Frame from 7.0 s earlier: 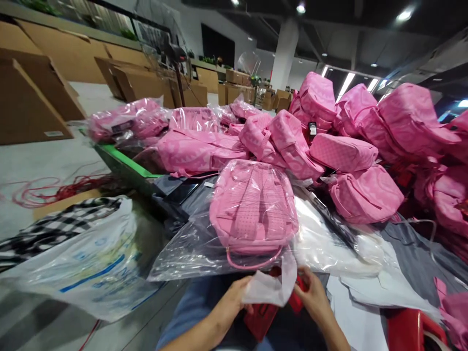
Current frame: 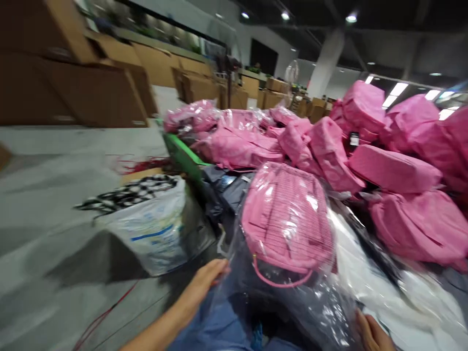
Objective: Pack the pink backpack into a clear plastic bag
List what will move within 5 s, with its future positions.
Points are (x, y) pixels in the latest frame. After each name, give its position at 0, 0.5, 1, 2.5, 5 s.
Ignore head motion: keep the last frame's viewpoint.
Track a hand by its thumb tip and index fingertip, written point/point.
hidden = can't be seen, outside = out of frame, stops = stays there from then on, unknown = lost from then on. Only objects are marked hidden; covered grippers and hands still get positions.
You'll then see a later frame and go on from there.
pink backpack: (287, 219) (288, 219) (285, 217) (288, 214) (278, 211)
clear plastic bag: (287, 253) (284, 248) (281, 253) (279, 231) (279, 221)
left hand: (224, 258)/(228, 265) (224, 262)/(213, 270) (211, 262)/(211, 247) (278, 271)/(272, 257) (275, 251)/(262, 255)

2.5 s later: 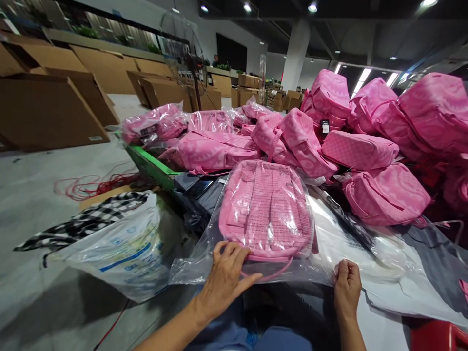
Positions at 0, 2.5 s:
pink backpack: (266, 211) (256, 209)
clear plastic bag: (260, 229) (259, 219)
left hand: (261, 269)/(253, 256) (256, 250)/(245, 256)
right hand: (342, 259)/(340, 266) outside

